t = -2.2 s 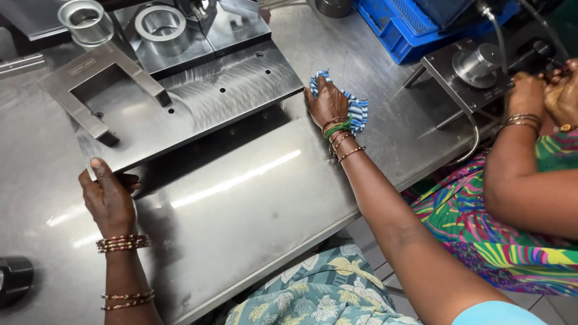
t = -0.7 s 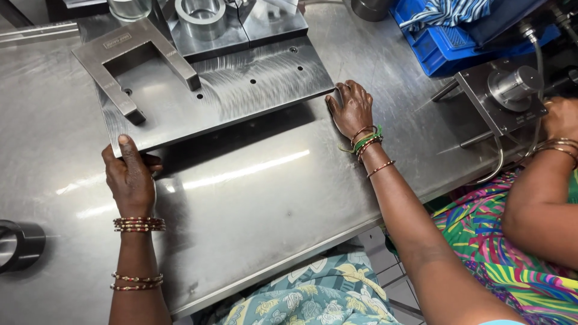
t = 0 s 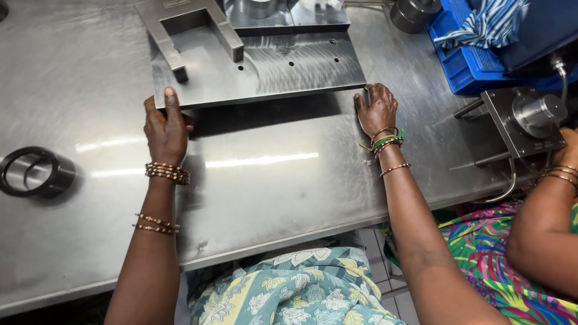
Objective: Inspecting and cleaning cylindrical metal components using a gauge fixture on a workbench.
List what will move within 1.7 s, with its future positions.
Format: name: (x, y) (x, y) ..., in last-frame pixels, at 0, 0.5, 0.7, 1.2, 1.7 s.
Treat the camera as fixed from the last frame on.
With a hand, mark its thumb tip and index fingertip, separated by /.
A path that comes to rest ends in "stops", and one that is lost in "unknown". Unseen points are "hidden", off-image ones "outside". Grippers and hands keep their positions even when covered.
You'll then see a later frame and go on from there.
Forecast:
left hand: (168, 90)/(164, 98) (192, 93)/(159, 94) stops

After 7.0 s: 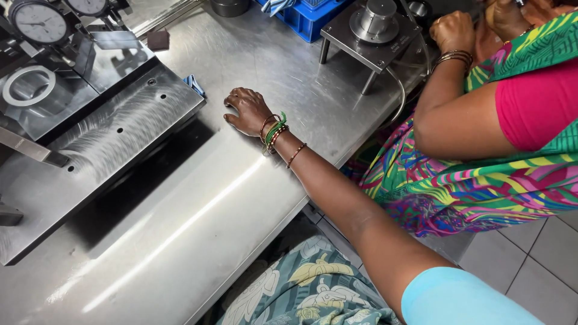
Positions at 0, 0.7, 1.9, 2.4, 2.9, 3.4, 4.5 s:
left hand: outside/(27, 307) (265, 221)/(256, 202) (203, 173)/(182, 163) (180, 165)/(154, 162) (261, 206)/(259, 165) (289, 204)/(246, 159) (221, 183)/(180, 145)
right hand: (226, 118)/(228, 105) (232, 116)/(234, 105) (235, 115)/(236, 106) (222, 130)/(239, 108) (240, 178)/(208, 186) (214, 157)/(210, 189) (166, 195)/(149, 163)

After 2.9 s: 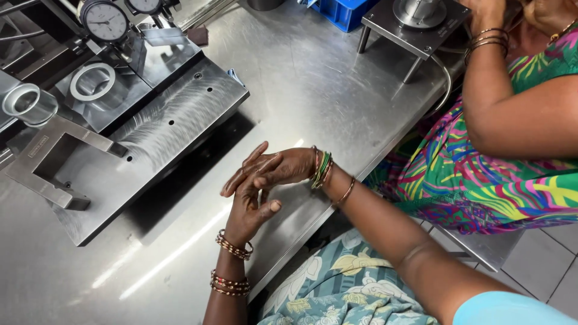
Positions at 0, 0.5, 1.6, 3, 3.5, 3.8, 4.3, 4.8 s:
left hand: (277, 202)/(276, 160) (306, 200)/(263, 154) (238, 178)/(198, 140) (100, 199)/(37, 227) (102, 203)/(35, 230) (104, 200)/(38, 228) (104, 190)/(31, 214) (106, 194)/(34, 218)
right hand: (257, 174)/(226, 181) (232, 153)/(227, 184) (186, 189)/(169, 157) (201, 115)/(199, 86) stops

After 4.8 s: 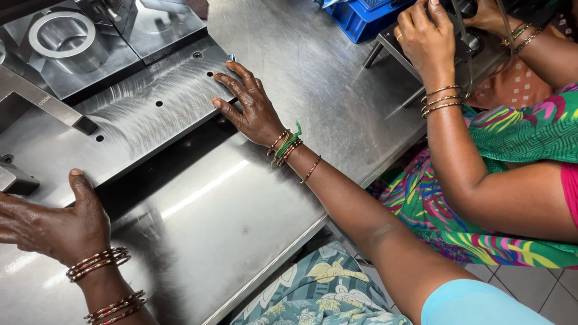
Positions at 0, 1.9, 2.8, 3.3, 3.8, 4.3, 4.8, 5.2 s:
black flanged metal ring: hidden hidden hidden hidden (319, 144) (320, 153) (265, 115) (176, 35)
left hand: (83, 178)/outside (88, 172)/(33, 198) (85, 181)/(3, 194) (91, 175)/(2, 198) (96, 174)/outside (88, 177)/outside (88, 185)/outside (84, 187)/outside
right hand: (214, 104)/(216, 76) (217, 103)/(217, 72) (218, 104)/(219, 76) (219, 104)/(221, 77) (248, 136)/(265, 90) (299, 171)/(311, 151) (257, 134)/(270, 111) (175, 64)/(176, 38)

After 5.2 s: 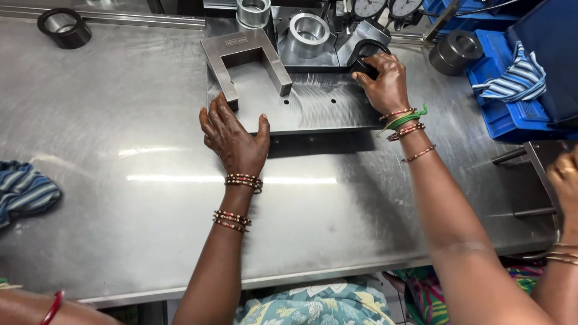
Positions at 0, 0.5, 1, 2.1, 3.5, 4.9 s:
black flanged metal ring: (368, 59) (365, 38) (346, 77) (265, 69) (128, 150) (124, 151)
black flanged metal ring: hidden hidden hidden (414, 199) (366, 55) (274, 103)
left hand: (264, 121)/(216, 95) (266, 120)/(221, 96) (261, 120)/(216, 94) (260, 93)/(237, 81) (162, 141)/(148, 157) (128, 134)/(134, 152)
right hand: (352, 76)/(363, 61) (351, 50)/(365, 33) (335, 94)/(350, 76) (282, 120)/(280, 89) (350, 66)/(365, 52) (273, 126)/(280, 107)

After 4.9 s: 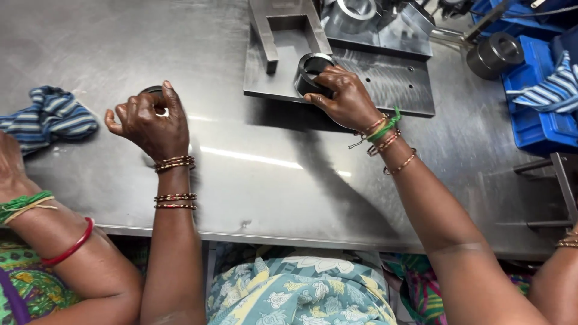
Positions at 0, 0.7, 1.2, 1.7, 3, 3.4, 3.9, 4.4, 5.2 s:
black flanged metal ring: (157, 104) (152, 105) (144, 108) stops
black flanged metal ring: (315, 75) (288, 40) (299, 42) (295, 104) (188, 99) (188, 100) (183, 95) (188, 91) (191, 93)
black flanged metal ring: hidden hidden (466, 187) (423, 185) (402, 26) (402, 22) (340, 73) (290, 43) (289, 41)
left hand: (167, 85)/(169, 105) (176, 81)/(174, 103) (319, 62)/(300, 44) (320, 116)/(303, 116) (215, 107)/(199, 108) (215, 109)/(200, 114) (210, 102)/(195, 102) (215, 99)/(202, 100) (231, 99)/(210, 90)
right hand: (306, 101)/(315, 84) (277, 70)/(285, 43) (357, 176)/(363, 161) (399, 196)/(417, 182) (383, 38)/(399, 25) (382, 29)/(393, 20) (326, 93)/(337, 75) (277, 68)/(286, 50) (391, 143)/(406, 130)

